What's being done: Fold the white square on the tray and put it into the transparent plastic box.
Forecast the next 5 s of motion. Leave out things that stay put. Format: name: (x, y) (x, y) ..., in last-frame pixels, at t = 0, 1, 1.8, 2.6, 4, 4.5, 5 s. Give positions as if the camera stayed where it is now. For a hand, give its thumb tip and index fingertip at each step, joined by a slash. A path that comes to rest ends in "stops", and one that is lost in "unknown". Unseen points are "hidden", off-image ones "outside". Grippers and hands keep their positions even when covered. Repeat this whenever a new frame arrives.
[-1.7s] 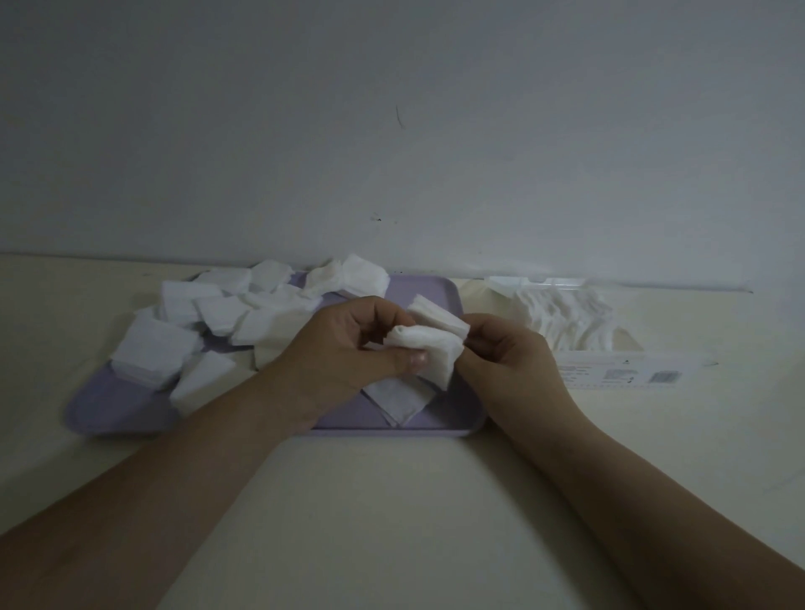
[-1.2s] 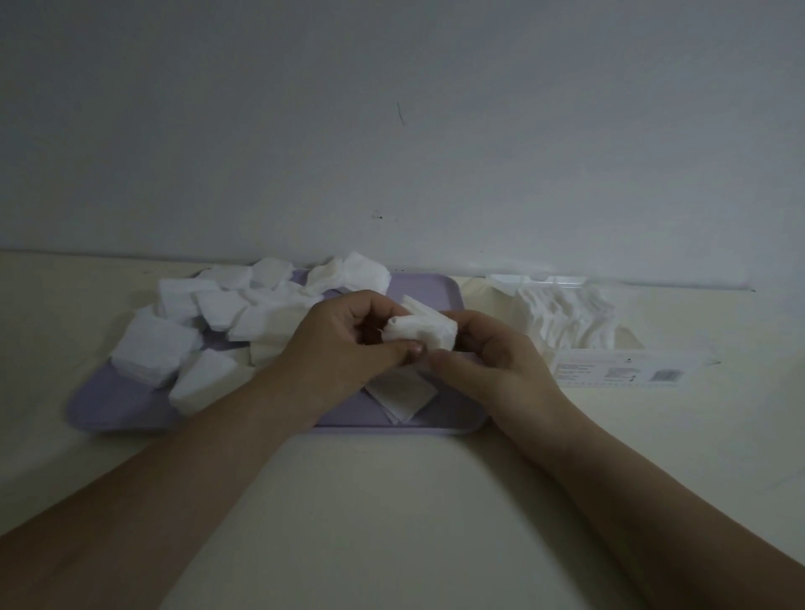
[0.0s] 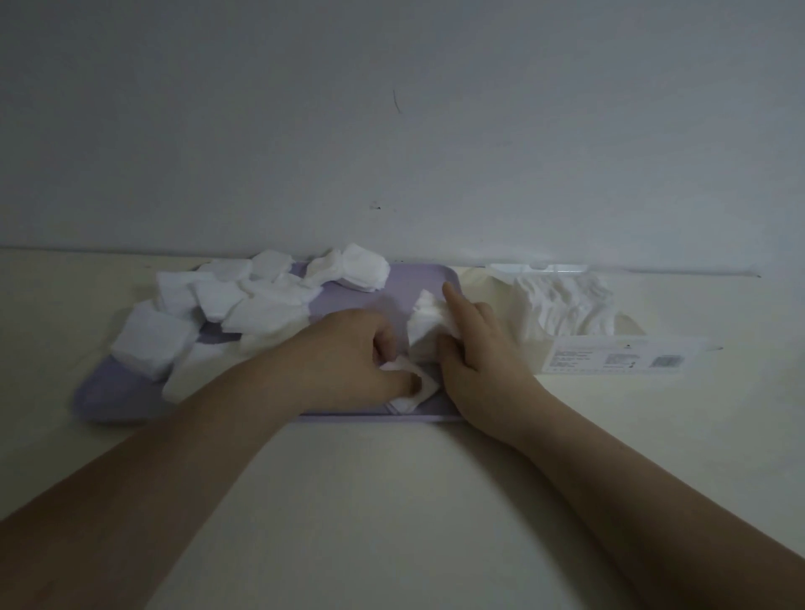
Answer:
stack of white cotton squares: (430, 325) (431, 330) (426, 334) (421, 336) (632, 285) (609, 304) hidden
white cotton square: (410, 385) (425, 348) hidden hidden hidden hidden hidden
left hand: (420, 379)/(390, 367) (414, 346)/(409, 331) (428, 365)/(420, 310) (433, 362)/(420, 348) (581, 321)/(576, 331) (582, 318)/(581, 330) (450, 347)/(447, 309)
right hand: (445, 340)/(448, 288) (443, 342)/(446, 312) (452, 355)/(435, 323) (446, 311)/(426, 291) (653, 299)/(657, 284) (636, 302)/(639, 318) (499, 298)/(490, 287)

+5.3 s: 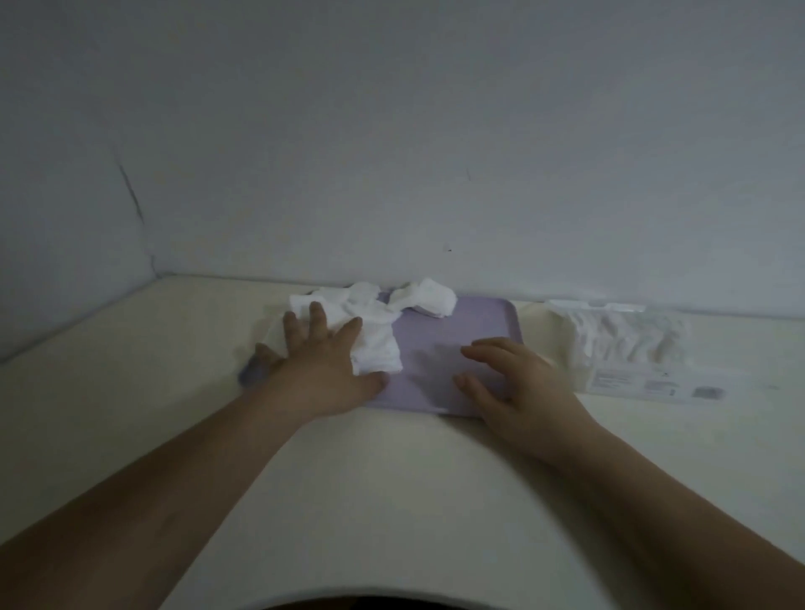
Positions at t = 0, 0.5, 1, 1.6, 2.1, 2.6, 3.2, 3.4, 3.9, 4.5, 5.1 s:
loose pile of white cotton squares: (342, 330) (440, 322) (435, 317) (430, 301) stops
stack of white cotton squares: hidden hidden (460, 333) (456, 331) (475, 305) (487, 332) (465, 348) (465, 350) (470, 357) stops
white cotton square: hidden hidden (425, 348) (422, 355) (428, 334) (441, 325) (461, 354) hidden hidden hidden hidden
left hand: (389, 375)/(358, 318) (469, 380)/(451, 317) (428, 346)/(429, 335) (419, 365)/(427, 340) (416, 317)/(425, 308) (433, 328)/(437, 306) (456, 357)/(456, 342) (456, 359)/(454, 344) (464, 371)/(456, 356) (452, 360)/(455, 350) (434, 371)/(421, 345)
right hand: (463, 379)/(464, 352) (475, 374)/(479, 332) (483, 364)/(472, 326) (447, 347)/(458, 343) (481, 294)/(467, 300) (493, 324)/(486, 319) (483, 343)/(469, 342) (480, 342)/(466, 343) (487, 365)/(480, 347) (478, 370)/(473, 350) (481, 362)/(488, 358)

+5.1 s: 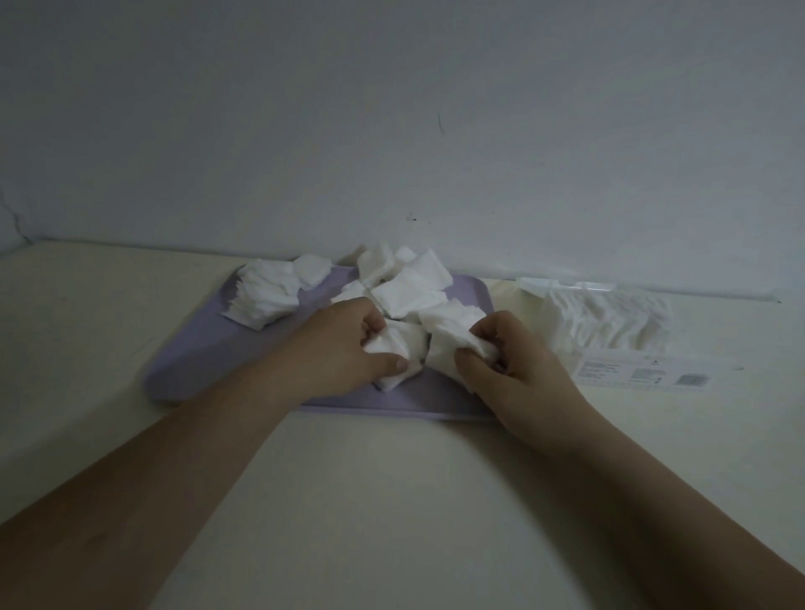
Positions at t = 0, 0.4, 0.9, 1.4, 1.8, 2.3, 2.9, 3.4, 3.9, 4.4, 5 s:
stack of white cotton squares: (458, 351) (456, 337) (445, 349) (444, 353) (428, 360) (457, 349) (472, 349) (473, 347) (462, 340) (446, 360) (447, 359)
white cotton square: (398, 351) (419, 337) (441, 361) hidden hidden hidden hidden hidden hidden hidden hidden
white cotton square: hidden hidden hidden hidden hidden (407, 344) (397, 344) (411, 357) (430, 352) (441, 369) hidden
left hand: (404, 363)/(388, 331) (420, 338)/(416, 325) (434, 361)/(427, 344) (438, 374)/(429, 348) (419, 364)/(415, 344) (399, 318)/(379, 332) (389, 357)/(389, 329) (420, 369)/(403, 350) (412, 361)/(424, 317) (425, 368)/(433, 323) (425, 363)/(425, 341)
right hand: (463, 354)/(472, 348) (463, 348)/(464, 338) (465, 349)/(446, 334) (454, 368)/(451, 334) (449, 366)/(432, 324) (464, 356)/(465, 320) (474, 356)/(484, 333) (474, 359)/(482, 335) (469, 357)/(478, 322) (460, 361)/(461, 324) (458, 360)/(457, 323)

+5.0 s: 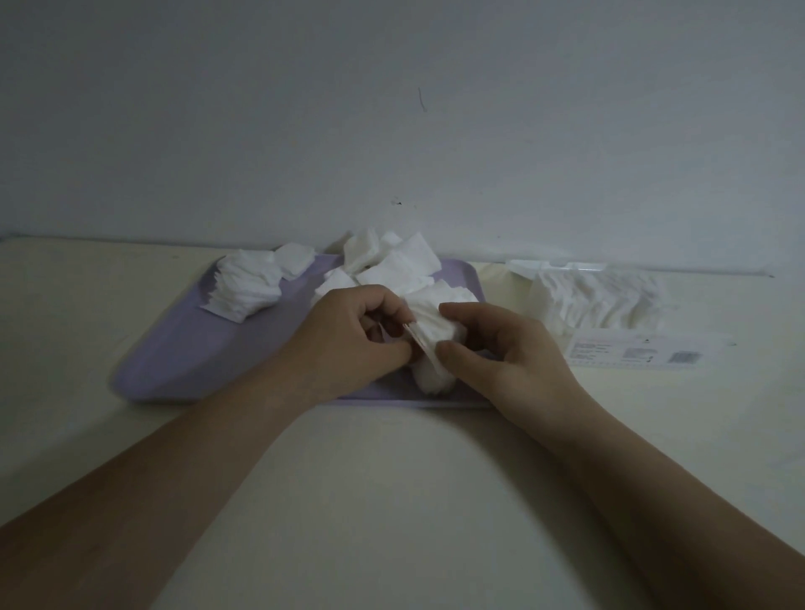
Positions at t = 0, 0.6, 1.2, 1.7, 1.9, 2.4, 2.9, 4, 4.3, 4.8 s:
stack of white cotton squares: (434, 345) (438, 351) (435, 346) (432, 335) (433, 331) (429, 336) (427, 328) (729, 262) (719, 260) (679, 286)
left hand: (411, 350)/(411, 327) (423, 352)/(419, 326) (420, 351)/(409, 338) (418, 345)/(403, 330) (418, 347)/(403, 331) (422, 375)/(420, 337) (424, 356)/(426, 330) (675, 310)/(691, 316) (674, 311)/(680, 311) (660, 312)/(659, 319)
right hand: (445, 346)/(443, 307) (458, 334)/(446, 313) (463, 326)/(454, 307) (472, 328)/(452, 312) (442, 337)/(445, 304) (456, 351)/(442, 290) (435, 344)/(431, 282) (727, 264)/(743, 274) (721, 266)/(731, 284) (672, 299)/(679, 295)

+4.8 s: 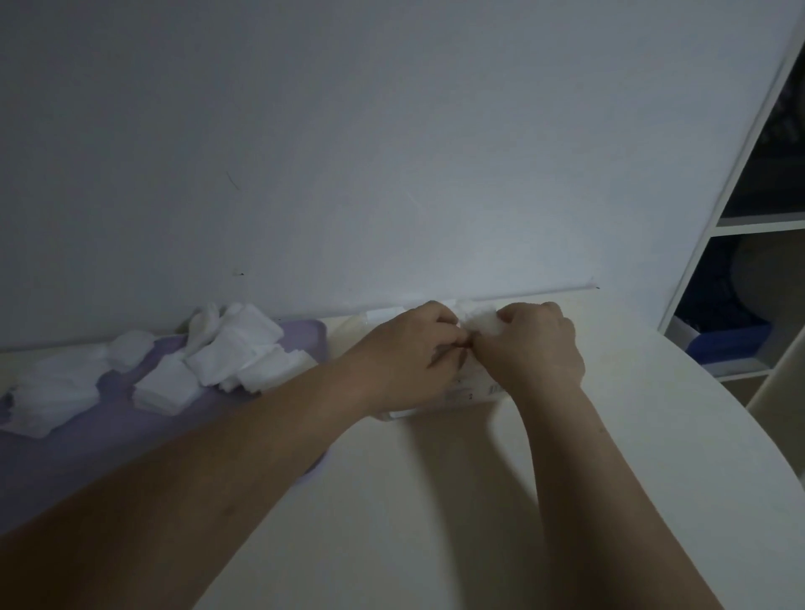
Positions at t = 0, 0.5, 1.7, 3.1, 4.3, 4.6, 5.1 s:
stack of white cotton squares: (277, 370) (277, 370) (239, 407) (217, 405) (215, 413) (222, 408) (248, 404)
left hand: (459, 352)/(469, 356) (450, 351)/(442, 365) (209, 397)/(224, 383) (219, 398)/(212, 363) (225, 419)/(216, 385) (226, 422)/(224, 376) (213, 423)/(231, 387)
right hand: (480, 334)/(490, 328) (485, 331)/(481, 333) (298, 415)/(286, 369) (241, 389)/(242, 400) (242, 418)/(249, 409) (248, 419)/(260, 352) (276, 418)/(256, 363)

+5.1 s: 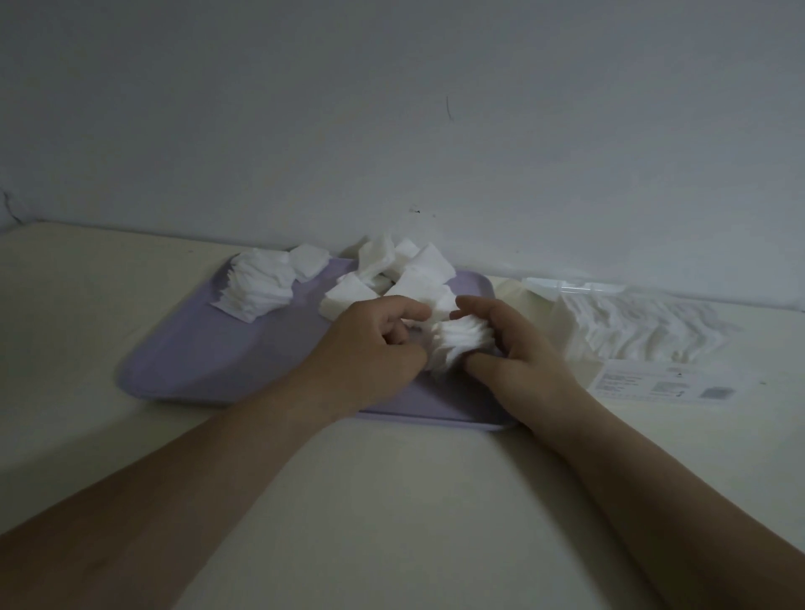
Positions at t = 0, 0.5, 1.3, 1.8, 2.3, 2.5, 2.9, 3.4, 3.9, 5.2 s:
stack of white cotton squares: (458, 341) (454, 334) (462, 322) (467, 318) (463, 318) (460, 319) (460, 327) stops
left hand: (410, 350)/(428, 320) (436, 351)/(436, 332) (414, 309)/(410, 334) (447, 334)/(427, 346) (445, 338)/(423, 347) (454, 361)/(423, 329) (431, 337)/(431, 327) (435, 329)/(429, 324) (433, 327)/(424, 327) (449, 355)/(435, 322)
right hand: (468, 362)/(457, 302) (464, 357)/(459, 307) (477, 322)/(473, 319) (483, 313)/(468, 285) (472, 314)/(469, 284) (473, 313)/(467, 279) (476, 311)/(467, 291) (466, 320)/(465, 292) (434, 362)/(451, 293) (474, 351)/(461, 285)

